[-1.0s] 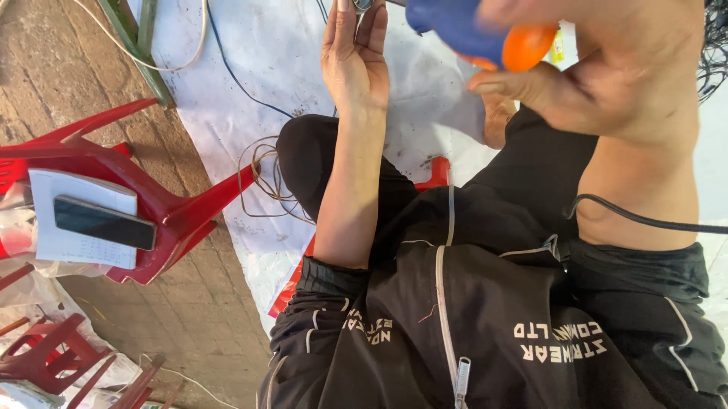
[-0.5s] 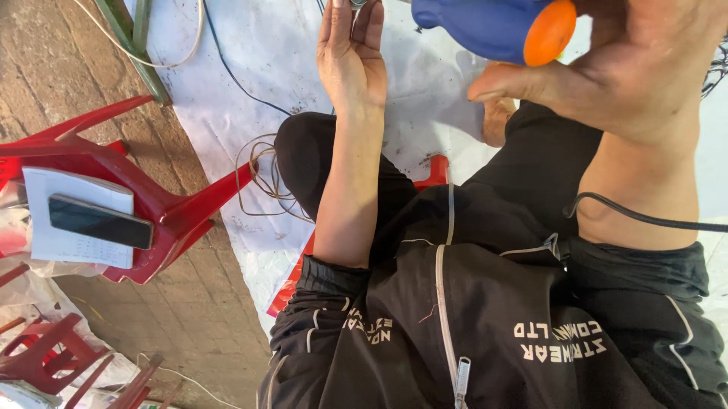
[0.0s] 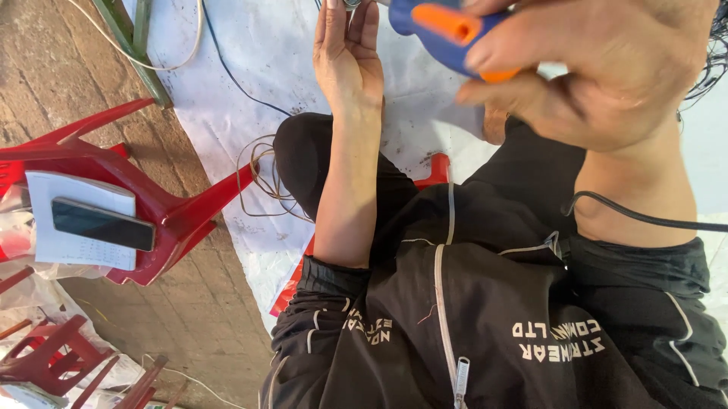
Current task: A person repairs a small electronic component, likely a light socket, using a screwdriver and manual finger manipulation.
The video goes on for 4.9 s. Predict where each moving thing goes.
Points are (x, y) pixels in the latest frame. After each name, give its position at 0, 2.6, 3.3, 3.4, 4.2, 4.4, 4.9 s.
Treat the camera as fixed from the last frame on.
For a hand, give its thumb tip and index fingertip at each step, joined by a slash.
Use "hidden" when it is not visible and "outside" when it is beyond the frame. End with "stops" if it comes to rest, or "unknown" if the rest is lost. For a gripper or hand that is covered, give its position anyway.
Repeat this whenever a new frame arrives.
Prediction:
blue and orange screwdriver: (423, 18) (487, 15) (548, 11) (549, 10) (572, 2) (569, 3) (558, 6)
round white light socket: (351, 2) (297, 6) (354, 25) (359, 28) (385, 43) (388, 45) (396, 45)
left hand: (329, 10)/outside (296, 21)/outside (372, 41)/(339, 26) (377, 45)/(344, 31) (397, 45)/(374, 68) (399, 46)/(377, 68) (413, 55)/(380, 67)
right hand: (440, 86)/(481, 63) (523, 59)/outside (539, 49)/(551, 17) (541, 45)/(554, 16) (543, 48)/(552, 7) (542, 49)/(551, 10) (537, 55)/(545, 15)

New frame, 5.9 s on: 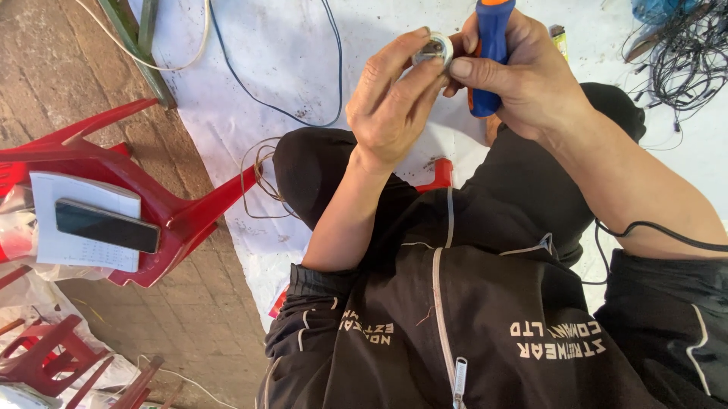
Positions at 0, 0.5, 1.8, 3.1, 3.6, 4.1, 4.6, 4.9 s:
blue and orange screwdriver: (494, 14) (491, 16) (589, 24) outside stops
round white light socket: (435, 53) (368, 23) (385, 47) outside outside outside (418, 4) (451, 18)
left hand: (443, 64)/(438, 65) (347, 42)/(352, 22) (405, 68)/(385, 57) (418, 10)/outside (425, 29)/outside (422, 27)/outside (428, 43)/outside (457, 54)/outside
right hand: (455, 71)/(468, 50) (454, 68)/(469, 52) (561, 12)/outside (467, 31)/(465, 30) outside outside (503, 17)/outside (509, 16)/outside

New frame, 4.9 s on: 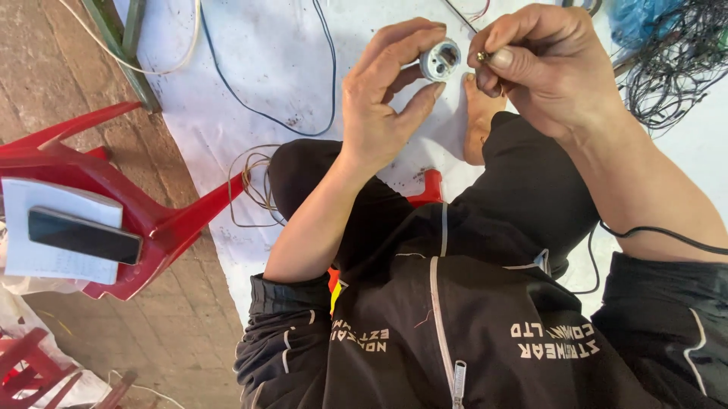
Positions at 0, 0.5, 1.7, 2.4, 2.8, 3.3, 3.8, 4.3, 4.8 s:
round white light socket: (440, 59) (456, 61) (464, 54) (464, 56) (464, 56) (465, 68) stops
small brass contact piece: (481, 56) (486, 50) (515, 30) (467, 58) (460, 63) (463, 72) (464, 75) (467, 76) (463, 81)
left hand: (445, 90)/(440, 36) (460, 91)/(454, 45) (461, 85)/(462, 36) (463, 86)/(462, 38) (457, 90)/(462, 36) (457, 93)/(471, 45) (455, 96)/(474, 48) (456, 94)/(471, 46) (458, 93)/(465, 49)
right hand: (493, 61)/(499, 47) (499, 54)/(498, 37) (508, 47)/(529, 37) (468, 53)/(480, 64) (461, 70)/(482, 74) (480, 59)/(482, 57) (461, 70)/(476, 68) (462, 71)/(477, 72) (459, 78)/(470, 78)

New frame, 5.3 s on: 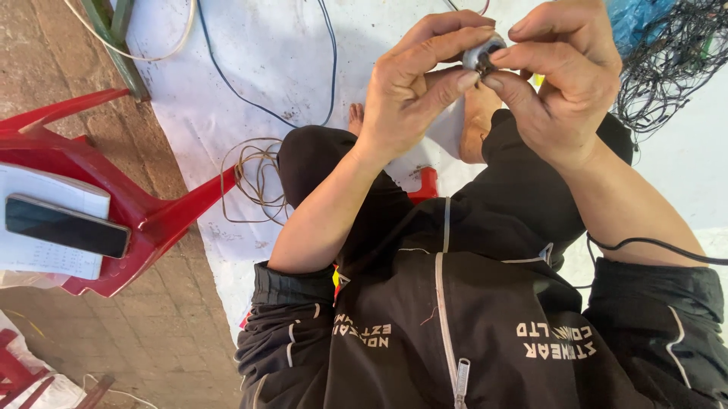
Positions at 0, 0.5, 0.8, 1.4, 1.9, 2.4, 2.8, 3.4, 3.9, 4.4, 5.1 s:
left hand: (478, 80)/(485, 38) (476, 76)/(481, 36) (480, 79)/(483, 44) (475, 75)/(480, 50) (474, 83)/(477, 48) (468, 87)/(469, 58) (476, 89)/(477, 50) (469, 86)/(473, 46) (464, 82)/(467, 38) (477, 93)/(479, 45) (478, 90)/(479, 40)
right hand: (475, 70)/(495, 64) (480, 71)/(502, 66) (478, 65)/(497, 65) (477, 72)/(494, 70) (476, 68)/(490, 68) (470, 76)/(486, 79) (472, 76)/(486, 76) (465, 70)/(480, 72) (471, 74)/(497, 48) (485, 70)/(500, 42) (475, 72)/(490, 76)

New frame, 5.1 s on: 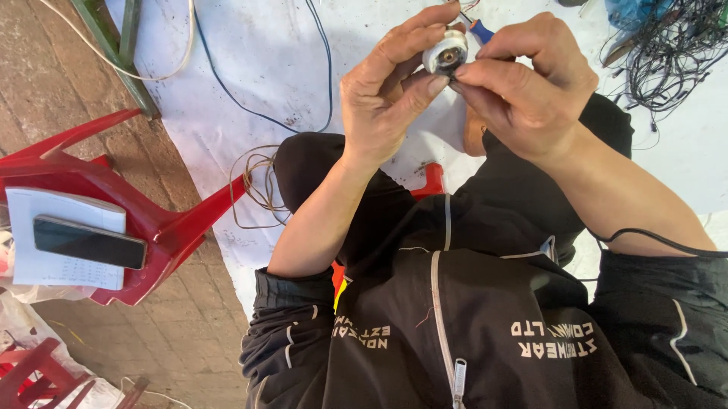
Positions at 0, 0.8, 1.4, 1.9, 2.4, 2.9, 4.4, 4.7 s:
left hand: (451, 86)/(442, 38) (457, 83)/(448, 31) (450, 80)/(441, 32) (450, 81)/(437, 36) (444, 83)/(434, 32) (440, 72)/(431, 26) (436, 73)/(431, 27) (430, 66)/(433, 26)
right hand: (449, 68)/(461, 71) (458, 75)/(468, 66) (453, 68)/(461, 62) (441, 65)/(448, 63) (438, 67)/(447, 50) (432, 63)/(443, 42) (437, 58)/(441, 52) (435, 66)/(443, 54)

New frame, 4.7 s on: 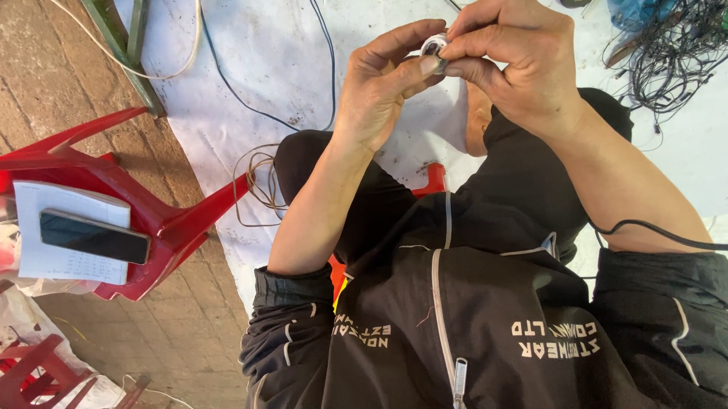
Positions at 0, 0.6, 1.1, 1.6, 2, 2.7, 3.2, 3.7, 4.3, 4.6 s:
round white light socket: (435, 51) (412, 44) (361, 62) (348, 23) (342, 11) (415, 34) (424, 63) (430, 70) (441, 76) (435, 81)
small brass contact piece: (438, 62) (410, 46) hidden hidden hidden hidden hidden hidden hidden hidden
left hand: (431, 66)/(435, 25) (406, 60)/(401, 22) (348, 78)/(348, 40) (325, 30)/(336, 17) (323, 22)/outside (396, 33)/(413, 11) (414, 61)/(427, 40) (425, 67)/(432, 35) (437, 98)/(444, 64) (437, 108)/(437, 59)
right hand: (436, 65)/(444, 53) (432, 58)/(436, 28) (446, 3)/(443, 4) (406, 13)/(406, 11) outside (473, 20)/(477, 21) (446, 78)/(424, 47) (452, 80)/(442, 61) (458, 86)/(455, 63) (455, 92)/(447, 68)

